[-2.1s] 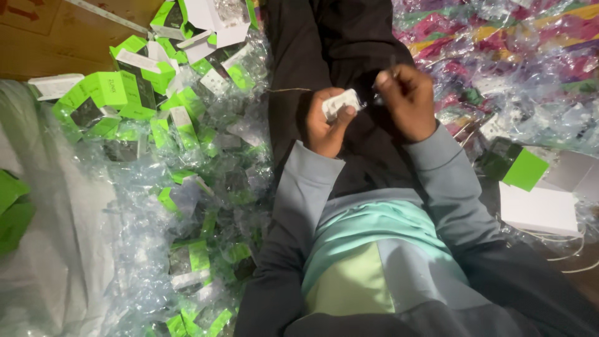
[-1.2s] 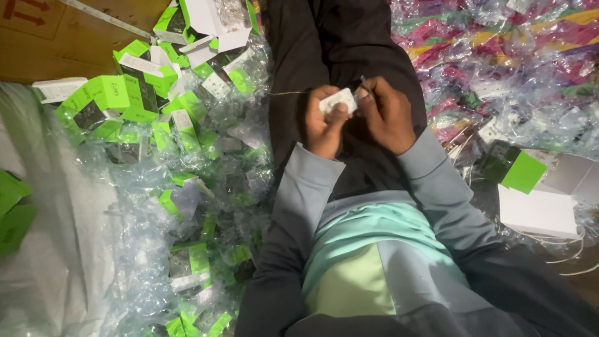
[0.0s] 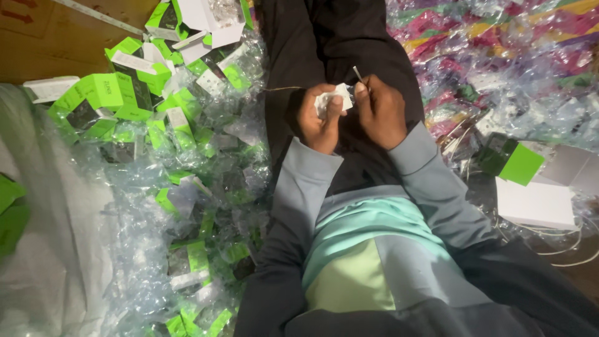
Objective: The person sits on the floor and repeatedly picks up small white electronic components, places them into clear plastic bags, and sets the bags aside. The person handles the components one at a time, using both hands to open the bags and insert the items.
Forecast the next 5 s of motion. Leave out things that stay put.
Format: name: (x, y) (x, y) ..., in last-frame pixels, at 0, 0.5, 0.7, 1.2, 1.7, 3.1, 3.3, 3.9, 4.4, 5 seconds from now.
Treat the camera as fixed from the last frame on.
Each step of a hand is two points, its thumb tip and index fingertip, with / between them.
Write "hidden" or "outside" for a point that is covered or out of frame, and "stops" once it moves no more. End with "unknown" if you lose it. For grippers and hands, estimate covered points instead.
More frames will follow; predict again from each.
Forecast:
thin screwdriver: (359, 77) (363, 65) (357, 75) (356, 77) (364, 69) (403, 57) hidden hidden hidden hidden
small white socket module: (334, 101) (341, 96) (340, 96) (344, 109) (349, 93) (315, 127) (314, 126) (323, 133) (322, 120) (355, 104)
clear plastic bag: (343, 95) (349, 89) (346, 92) (349, 100) (356, 90) (395, 81) (433, 107) hidden hidden hidden
left hand: (338, 98)/(333, 89) (333, 94)/(333, 86) (332, 88)/(339, 85) (335, 93)/(340, 101) (342, 95)/(346, 75) (309, 109)/(327, 79) (308, 114)/(328, 64) (316, 116)/(336, 58) (313, 97)/(325, 67) (300, 95)/(319, 65)
right hand: (360, 84)/(361, 92) (360, 73)/(359, 84) (351, 85)/(357, 84) (350, 83)/(353, 98) (361, 81)/(361, 88) (378, 86)/(393, 63) (426, 81)/(422, 77) (335, 113)/(331, 97) (301, 46)/(309, 34) (355, 121)/(338, 102)

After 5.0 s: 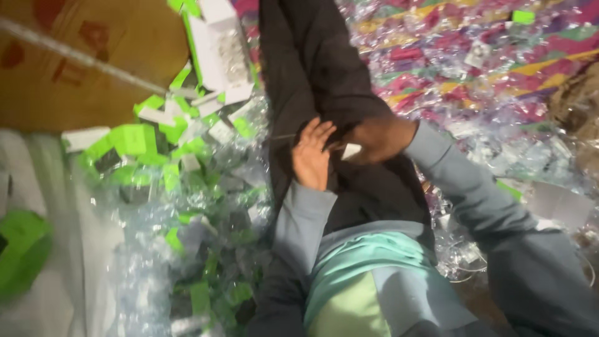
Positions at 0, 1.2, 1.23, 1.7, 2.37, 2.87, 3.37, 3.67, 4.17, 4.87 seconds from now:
thin screwdriver: hidden hidden hidden hidden hidden hidden hidden hidden (455, 142) (393, 142)
small white socket module: hidden hidden hidden hidden hidden (426, 154) (379, 151) (375, 151) (375, 151) (352, 143)
clear plastic bag: hidden hidden hidden hidden hidden (425, 156) (379, 152) (375, 152) (375, 152) (352, 144)
left hand: (302, 143)/(317, 118) (316, 139)/(322, 125) (317, 140)/(322, 126) (303, 141)/(313, 128) (307, 142)/(314, 130) (372, 160)/(376, 144) (375, 151)/(373, 131) (371, 150)/(370, 133) (368, 146)/(369, 134) (343, 140)/(343, 125)
right hand: (352, 165)/(336, 149) (486, 110)/(504, 109) (507, 105)/(525, 102) (407, 128)/(413, 120) (452, 178)/(464, 171) (433, 170)/(429, 144) (515, 124)/(525, 118) (512, 123)/(509, 130) (462, 142)/(449, 131) (388, 171)/(369, 149)

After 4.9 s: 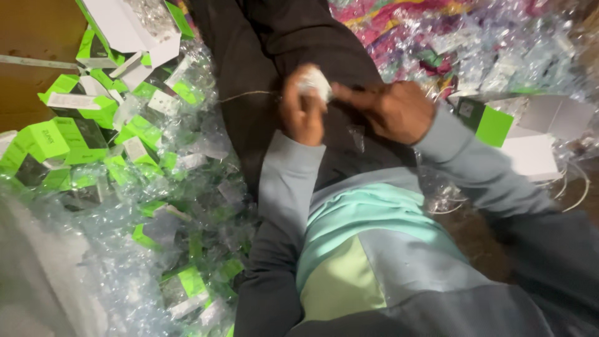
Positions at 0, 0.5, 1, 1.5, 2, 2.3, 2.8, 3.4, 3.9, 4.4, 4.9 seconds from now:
thin screwdriver: (362, 74) (306, 86) (283, 97) (273, 105) (277, 82) (271, 85) (259, 79) (269, 72) (267, 95) (275, 86) (287, 65)
small white socket module: (314, 85) (293, 93) (274, 111) (266, 109) (272, 101) (274, 110) (253, 116) (269, 106) (266, 103) (274, 105) (273, 89)
clear plastic bag: (314, 86) (293, 93) (274, 111) (266, 109) (272, 101) (274, 110) (253, 116) (269, 106) (266, 103) (275, 102) (277, 85)
left hand: (301, 84)/(299, 63) (292, 100)/(290, 81) (270, 106)/(270, 100) (244, 112)/(255, 96) (263, 104)/(257, 91) (268, 102)/(265, 99) (259, 100)/(251, 107) (255, 96)/(255, 95) (264, 102)/(251, 91) (274, 100)/(264, 99) (275, 83)/(259, 72)
right hand: (362, 111)/(335, 90) (310, 98)/(314, 90) (291, 111)/(293, 106) (277, 112)/(280, 97) (297, 83)/(302, 85) (281, 97)/(281, 98) (265, 98)/(270, 102) (276, 94)/(277, 93) (280, 106)/(278, 100) (284, 102)/(279, 93) (292, 85)/(288, 79)

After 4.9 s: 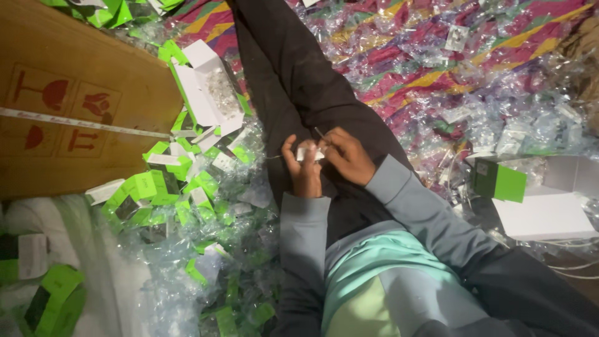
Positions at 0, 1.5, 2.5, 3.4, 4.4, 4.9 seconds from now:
thin screwdriver: (321, 135) (340, 115) (351, 111) hidden hidden hidden
small white socket module: (310, 153) (323, 156) (269, 145) (325, 162) hidden hidden
clear plastic bag: (314, 150) (330, 130) (333, 134) (338, 162) (370, 141) hidden
left hand: (311, 148)/(299, 140) (319, 152)/(321, 135) (256, 129)/(259, 125) (302, 158)/(313, 134) (380, 162)/(358, 133) (245, 201)/(237, 191)
right hand: (325, 149)/(322, 145) (332, 125)/(328, 134) (341, 119)/(343, 130) (329, 180)/(323, 150) (435, 121)/(442, 101) (500, 127)/(512, 108)

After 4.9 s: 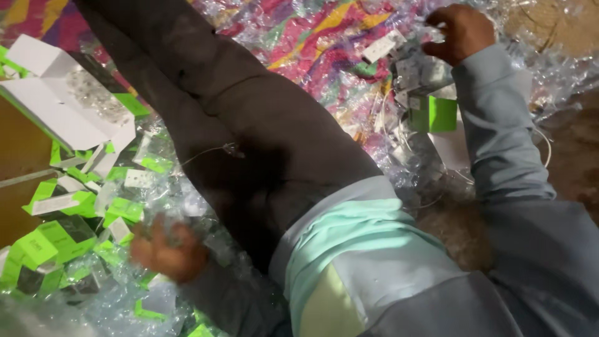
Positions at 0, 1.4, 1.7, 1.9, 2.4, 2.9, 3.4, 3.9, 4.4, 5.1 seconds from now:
thin screwdriver: hidden hidden hidden (270, 142) (261, 146) (254, 150) (246, 154) (249, 149) (248, 147) (247, 112)
small white socket module: (382, 47) (349, 101) (343, 77) (262, 144) (260, 154) (246, 159) (242, 157) (244, 159) (246, 157) (229, 132)
clear plastic bag: (382, 47) (349, 101) (343, 77) (262, 144) (260, 154) (247, 159) (242, 157) (243, 159) (245, 157) (235, 129)
left hand: (170, 220)/(155, 212) (261, 130)/(264, 122) (266, 130)/(265, 118) (245, 136)/(254, 120) (227, 138)/(255, 142) (206, 147)/(236, 149) (223, 143)/(236, 142) (226, 145)/(236, 143) (229, 147)/(240, 144) (244, 131)/(223, 114)
right hand: (420, 50)/(427, 26) (354, 113)/(347, 89) (343, 94)/(343, 69) (285, 142)/(271, 120) (278, 157)/(252, 149) (286, 170)/(262, 163) (251, 164)/(244, 150) (251, 158)/(247, 147) (254, 156)/(252, 147) (248, 126)/(249, 120)

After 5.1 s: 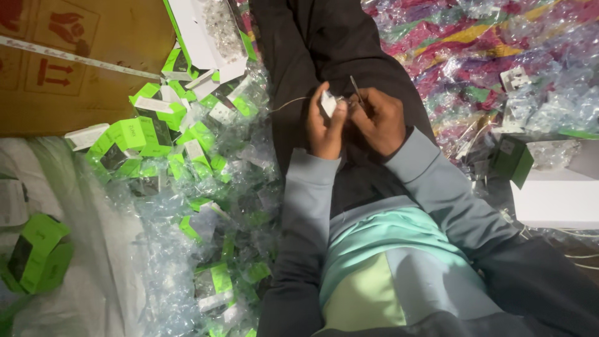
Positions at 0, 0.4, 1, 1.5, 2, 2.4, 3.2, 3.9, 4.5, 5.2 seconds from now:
thin screwdriver: (357, 92) (357, 85) (352, 91) (346, 94) (354, 87) (350, 87) (362, 67) (357, 89) (353, 107) hidden
small white socket module: (328, 104) (328, 104) (327, 109) (320, 98) (317, 106) (318, 111) (344, 115) (346, 104) (359, 125) (360, 117)
clear plastic bag: (337, 103) (337, 107) (334, 110) (332, 99) (329, 105) (329, 107) (346, 92) (385, 83) (373, 78) (373, 78)
left hand: (343, 108)/(328, 86) (330, 110)/(318, 83) (315, 110)/(295, 94) (324, 107)/(303, 84) (317, 105)/(298, 85) (313, 108)/(308, 92) (337, 119)/(335, 89) (335, 110)/(338, 91) (348, 111)/(350, 106) (255, 52)/(237, 47)
right hand: (352, 105)/(355, 99) (345, 107)/(352, 92) (345, 107)/(348, 109) (337, 109)/(344, 103) (347, 100)/(347, 102) (343, 103)/(348, 98) (355, 74)/(356, 91) (414, 77)/(444, 56) (350, 146)/(353, 105) (348, 136)/(361, 100)

